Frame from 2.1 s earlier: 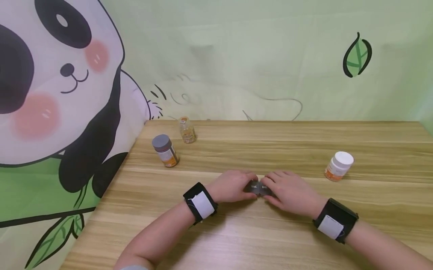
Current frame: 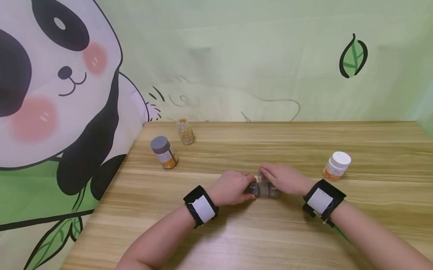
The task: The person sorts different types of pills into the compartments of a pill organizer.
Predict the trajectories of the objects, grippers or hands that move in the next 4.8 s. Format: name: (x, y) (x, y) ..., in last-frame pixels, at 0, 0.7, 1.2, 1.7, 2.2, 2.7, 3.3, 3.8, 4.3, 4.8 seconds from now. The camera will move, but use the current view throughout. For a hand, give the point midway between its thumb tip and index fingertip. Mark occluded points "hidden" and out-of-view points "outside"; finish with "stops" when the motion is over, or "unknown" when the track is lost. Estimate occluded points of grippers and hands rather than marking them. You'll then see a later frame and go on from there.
gray pill bottle with white and orange label: (165, 155) (165, 155) (165, 155) (164, 156) (163, 155) (179, 165) (229, 201) (267, 220) (281, 222) (280, 225)
gray bottle cap with orange inside: (160, 144) (160, 144) (160, 144) (157, 144) (158, 145) (174, 153) (225, 190) (268, 210) (284, 216) (283, 219)
left hand: (248, 187) (251, 181) (204, 145) (161, 140) (167, 145) (185, 158) (230, 196) (268, 213) (279, 219) (278, 223)
right hand: (256, 171) (261, 168) (277, 176) (280, 182) (280, 185) (281, 190) (281, 195) (271, 206) (269, 212) (268, 215)

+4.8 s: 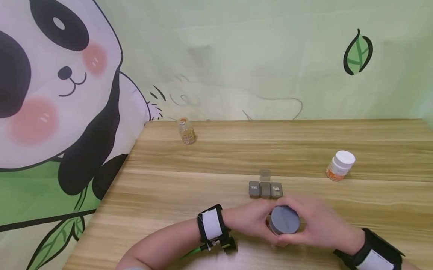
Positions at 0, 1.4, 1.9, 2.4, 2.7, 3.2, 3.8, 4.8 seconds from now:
right hand: (269, 216) (280, 209) (281, 213) (267, 213) (276, 212) (275, 213) (270, 209) (265, 214)

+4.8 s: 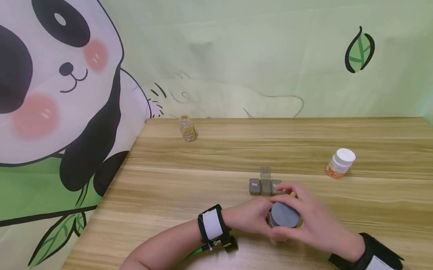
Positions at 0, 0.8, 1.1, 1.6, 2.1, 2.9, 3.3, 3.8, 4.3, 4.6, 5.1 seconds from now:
gray bottle cap with orange inside: (285, 214) (285, 216) (284, 217) (284, 215) (285, 214) (289, 207) (313, 188) (329, 190) (329, 197) (326, 200) (326, 200)
right hand: (265, 210) (270, 213) (270, 215) (268, 209) (276, 211) (280, 202) (301, 182) (314, 186) (313, 191) (310, 194) (306, 193)

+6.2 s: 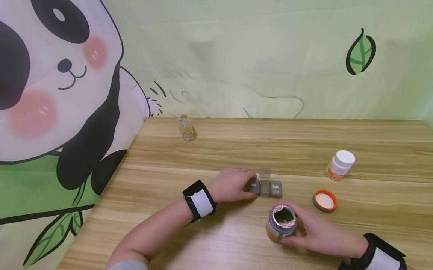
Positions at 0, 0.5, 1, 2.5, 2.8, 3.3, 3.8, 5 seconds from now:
gray pill bottle with white and orange label: (281, 224) (296, 201) (294, 180) (284, 181) (283, 181) (280, 181) stops
right hand: (271, 216) (282, 195) (283, 177) (274, 178) (273, 177) stops

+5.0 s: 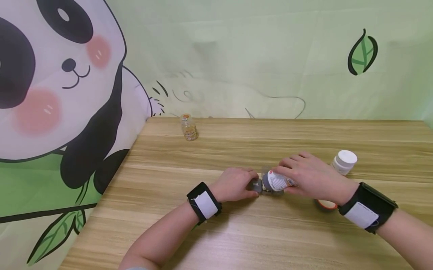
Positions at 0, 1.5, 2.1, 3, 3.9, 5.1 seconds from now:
gray pill bottle with white and orange label: (279, 180) (296, 206) (288, 219) stops
gray bottle cap with orange inside: (327, 203) (327, 203) (327, 203) (326, 201) (326, 201) (290, 209)
left hand: (251, 183) (252, 183) (251, 183) (276, 199) (284, 211) (281, 214)
right hand: (272, 178) (286, 199) (279, 209) (305, 195) (307, 193) (285, 204)

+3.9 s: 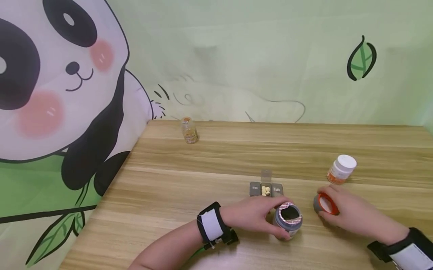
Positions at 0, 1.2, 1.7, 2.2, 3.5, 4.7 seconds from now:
gray bottle cap with orange inside: (325, 205) (289, 212) stops
right hand: (307, 196) (284, 207) (287, 210) (274, 205) (286, 204) (280, 205)

